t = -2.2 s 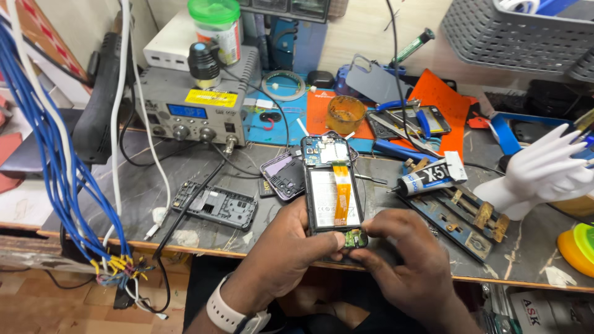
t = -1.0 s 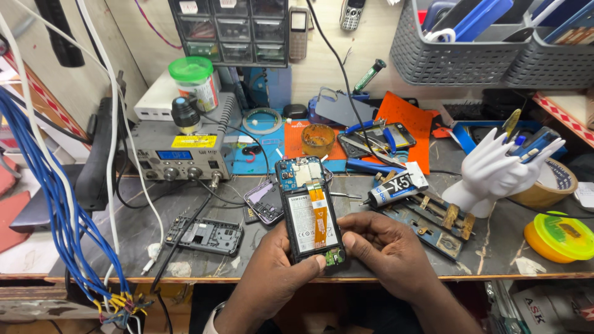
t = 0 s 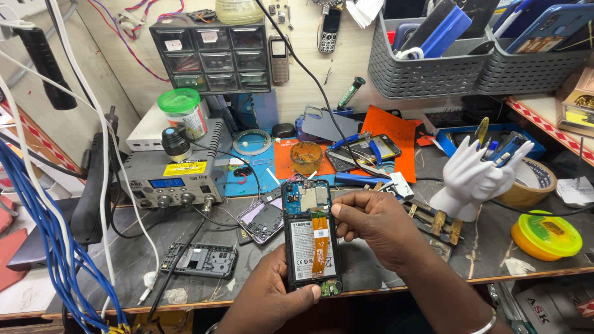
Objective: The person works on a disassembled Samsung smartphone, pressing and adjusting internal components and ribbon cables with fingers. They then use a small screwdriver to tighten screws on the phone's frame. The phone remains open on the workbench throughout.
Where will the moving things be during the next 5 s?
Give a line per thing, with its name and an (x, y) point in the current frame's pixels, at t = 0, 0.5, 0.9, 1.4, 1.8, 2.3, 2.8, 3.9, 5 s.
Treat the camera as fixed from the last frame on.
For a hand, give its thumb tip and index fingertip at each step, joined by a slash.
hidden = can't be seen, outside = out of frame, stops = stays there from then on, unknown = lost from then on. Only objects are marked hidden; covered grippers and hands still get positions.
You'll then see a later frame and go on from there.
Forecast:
opened Samsung smartphone with exposed battery: (312, 239) (309, 241) (302, 234) (298, 228) (296, 227) (298, 232) (304, 249) (311, 258) (312, 257)
left hand: (318, 293)/(327, 256) (315, 294)/(323, 255) (309, 283)/(311, 245) (316, 272)/(312, 243) (313, 271)/(298, 236) (306, 266)/(304, 234) (310, 264)/(310, 240) (320, 270)/(316, 254) (322, 271)/(317, 256)
right hand: (336, 212)/(329, 211) (334, 234)/(328, 229) (333, 264)/(324, 251) (329, 261)/(320, 247) (325, 263)/(316, 245) (329, 255)/(320, 236) (315, 234)/(311, 218) (331, 234)/(322, 229) (333, 234)/(324, 230)

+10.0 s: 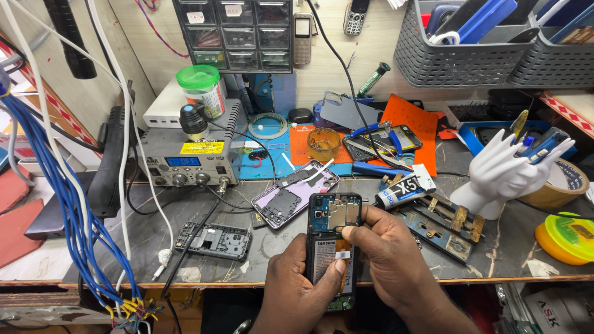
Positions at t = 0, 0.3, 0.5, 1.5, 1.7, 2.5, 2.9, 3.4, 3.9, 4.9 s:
right hand: (347, 229)/(335, 220) (347, 237)/(336, 222) (348, 233)/(336, 220) (354, 236)/(339, 219) (352, 235)/(339, 221) (353, 233)/(339, 222) (357, 235)/(342, 223) (356, 236)/(343, 223) (358, 243)/(348, 227) (351, 228)/(337, 218)

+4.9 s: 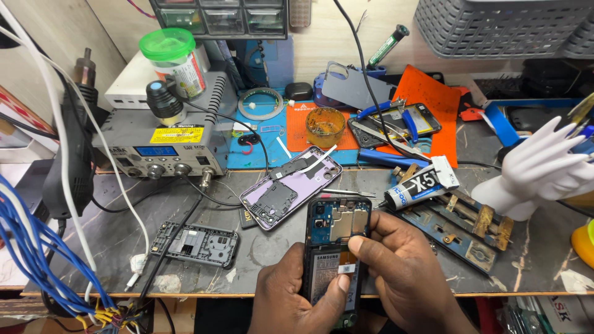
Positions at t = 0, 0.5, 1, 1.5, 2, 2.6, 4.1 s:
left hand: (342, 279)/(334, 256) (346, 283)/(336, 258) (352, 285)/(340, 268) (349, 284)/(343, 256) (348, 282)/(343, 256) (348, 284)/(342, 260) (347, 284)/(339, 266)
right hand: (357, 242)/(340, 227) (360, 241)/(346, 224) (367, 245)/(349, 224) (368, 257)/(350, 227) (370, 249)/(350, 226) stops

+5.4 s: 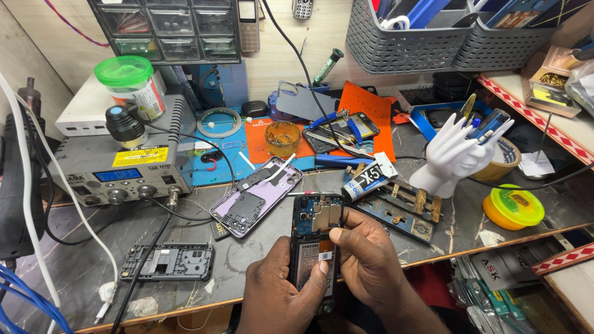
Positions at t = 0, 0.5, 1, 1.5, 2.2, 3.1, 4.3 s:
right hand: (337, 232)/(319, 221) (333, 230)/(318, 221) (334, 230)/(319, 218) (338, 238)/(317, 222) (333, 231)/(317, 221) (335, 253)/(340, 233) (344, 247)/(335, 231)

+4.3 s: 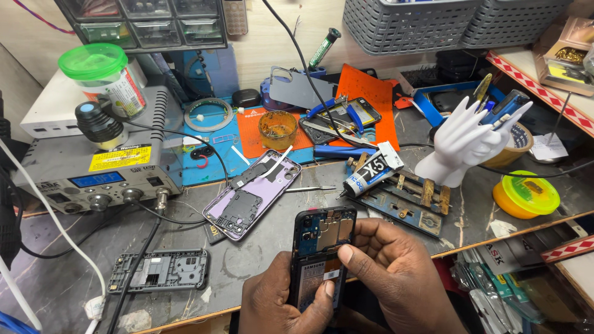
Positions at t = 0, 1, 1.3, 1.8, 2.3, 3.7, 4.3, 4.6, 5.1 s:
right hand: (348, 252)/(337, 234) (342, 245)/(332, 235) (351, 248)/(336, 217) (339, 247)/(330, 227) (337, 246)/(328, 228) (337, 249)/(324, 230) stops

